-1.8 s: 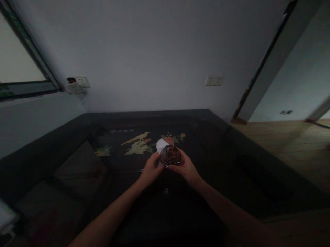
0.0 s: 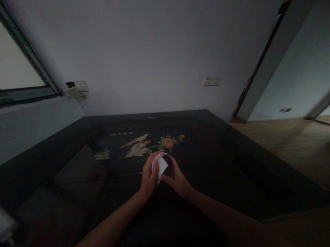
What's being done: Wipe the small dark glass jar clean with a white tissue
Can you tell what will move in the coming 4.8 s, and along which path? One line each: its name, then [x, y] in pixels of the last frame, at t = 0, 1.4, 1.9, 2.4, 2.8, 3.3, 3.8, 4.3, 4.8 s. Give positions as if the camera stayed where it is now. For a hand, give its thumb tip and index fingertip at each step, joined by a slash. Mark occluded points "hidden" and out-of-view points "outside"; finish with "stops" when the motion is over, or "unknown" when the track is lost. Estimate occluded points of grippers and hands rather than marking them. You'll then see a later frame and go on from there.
small dark glass jar: [169, 166] [165, 164] [164, 165] [166, 167] [165, 167] [164, 169] [161, 171] [164, 169] [168, 167]
white tissue: [161, 165] [158, 156] [156, 171] [158, 165] [156, 168] [156, 160] [157, 157] [156, 162] [160, 164]
left hand: [160, 160]/[162, 153] [155, 156]/[162, 156] [156, 156]/[163, 153] [155, 157]/[161, 150] [154, 157]/[163, 153] [155, 155]/[164, 152] [155, 156]/[163, 155] [156, 155]/[164, 155] [159, 159]/[163, 153]
right hand: [161, 178]/[165, 156] [167, 167]/[166, 158] [163, 170]/[166, 156] [163, 173]/[167, 157] [161, 175]/[166, 157] [161, 179]/[164, 158] [156, 186]/[162, 160] [157, 186]/[164, 158] [159, 180]/[167, 154]

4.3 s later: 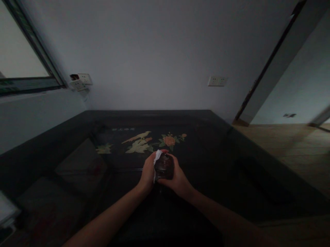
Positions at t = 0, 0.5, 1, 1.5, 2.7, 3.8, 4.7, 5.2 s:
small dark glass jar: [164, 167] [169, 164] [167, 165] [170, 163] [165, 167] [167, 165] [172, 161] [163, 168]
white tissue: [157, 158] [161, 161] [159, 159] [162, 161] [159, 158] [158, 161] [169, 167] [156, 156]
left hand: [157, 152]/[165, 152] [161, 156]/[164, 151] [158, 153]/[162, 148] [160, 157]/[162, 150] [159, 154]/[164, 151] [156, 156]/[162, 153] [165, 166]/[169, 155] [155, 154]/[165, 153]
right hand: [157, 183]/[166, 155] [160, 177]/[169, 152] [160, 182]/[166, 153] [161, 178]/[169, 152] [159, 185]/[165, 157] [161, 180]/[167, 156] [163, 179]/[169, 155] [160, 187]/[164, 158]

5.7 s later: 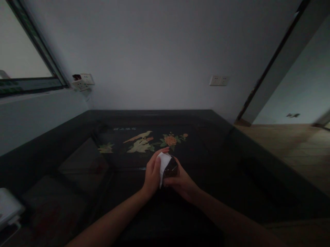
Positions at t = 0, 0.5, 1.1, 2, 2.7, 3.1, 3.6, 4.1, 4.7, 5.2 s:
small dark glass jar: [171, 169] [174, 165] [166, 167] [167, 168] [169, 168] [171, 167] [164, 168] [174, 163] [169, 169] [166, 169]
white tissue: [164, 163] [169, 167] [159, 156] [159, 158] [162, 161] [164, 163] [157, 156] [169, 168] [162, 162] [160, 158]
left hand: [160, 157]/[168, 152] [165, 162]/[172, 156] [158, 152]/[168, 152] [157, 154]/[167, 151] [160, 154]/[168, 152] [160, 157]/[167, 154] [159, 153]/[168, 154] [165, 162]/[173, 159] [157, 157]/[167, 154] [159, 153]/[168, 154]

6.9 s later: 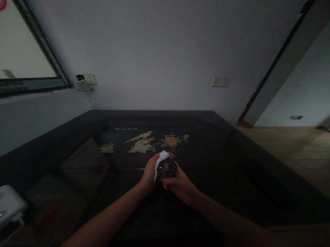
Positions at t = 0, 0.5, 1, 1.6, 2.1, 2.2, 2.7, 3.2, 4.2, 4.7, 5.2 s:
small dark glass jar: [167, 169] [176, 167] [166, 168] [169, 170] [173, 169] [176, 168] [165, 169] [172, 172] [166, 169] [175, 168] [165, 168]
white tissue: [161, 158] [171, 171] [160, 157] [162, 161] [166, 169] [170, 171] [159, 157] [167, 166] [161, 158] [170, 169] [158, 157]
left hand: [161, 154]/[169, 154] [166, 167]/[175, 164] [161, 154]/[170, 155] [161, 155]/[169, 154] [162, 163]/[171, 160] [166, 167]/[174, 165] [161, 154]/[171, 156] [163, 158]/[172, 157] [161, 154]/[170, 155] [167, 165]/[174, 163] [160, 154]/[170, 156]

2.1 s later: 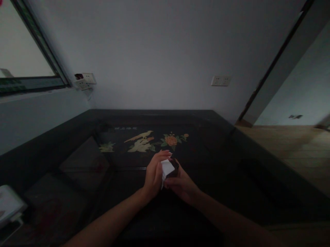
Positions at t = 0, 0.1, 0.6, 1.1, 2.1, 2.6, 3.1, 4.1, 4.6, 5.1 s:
small dark glass jar: [173, 169] [176, 168] [166, 168] [172, 171] [166, 169] [175, 167] [166, 168] [173, 168] [164, 168] [169, 168]
white tissue: [167, 168] [171, 170] [159, 156] [167, 165] [161, 157] [170, 168] [158, 157] [168, 166] [158, 155] [159, 159]
left hand: [162, 163]/[171, 160] [166, 166]/[174, 164] [161, 154]/[171, 156] [163, 158]/[172, 156] [161, 153]/[170, 155] [167, 164]/[175, 162] [160, 153]/[170, 155] [163, 161]/[170, 159] [159, 152]/[167, 154] [160, 154]/[166, 153]
right hand: [165, 182]/[168, 159] [165, 182]/[168, 159] [163, 186]/[165, 160] [164, 183]/[167, 159] [164, 184]/[165, 161] [165, 182]/[168, 160] [163, 183]/[165, 160] [164, 181]/[167, 160] [163, 184]/[165, 160] [171, 189]/[167, 152]

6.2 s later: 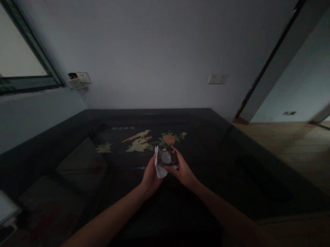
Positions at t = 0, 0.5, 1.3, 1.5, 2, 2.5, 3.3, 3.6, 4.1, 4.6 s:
small dark glass jar: [168, 156] [168, 159] [161, 167] [166, 168] [163, 166] [171, 168] [171, 169] [163, 166] [171, 168] [165, 166]
white tissue: [159, 166] [157, 156] [156, 153] [160, 161] [156, 156] [166, 164] [168, 165] [155, 157] [168, 162] [159, 157]
left hand: [159, 153]/[166, 151] [155, 154]/[159, 149] [157, 150]/[166, 150] [158, 156]/[163, 151] [158, 150]/[167, 150] [163, 160]/[168, 156] [164, 162]/[172, 159] [158, 152]/[168, 153] [164, 159]/[171, 156] [158, 152]/[166, 152]
right hand: [165, 167]/[171, 147] [163, 170]/[170, 150] [166, 175]/[161, 159] [165, 171]/[162, 160] [165, 172]/[162, 161] [164, 171]/[164, 160] [164, 170]/[164, 160] [163, 169]/[163, 161] [165, 168]/[164, 161] [165, 166]/[163, 163]

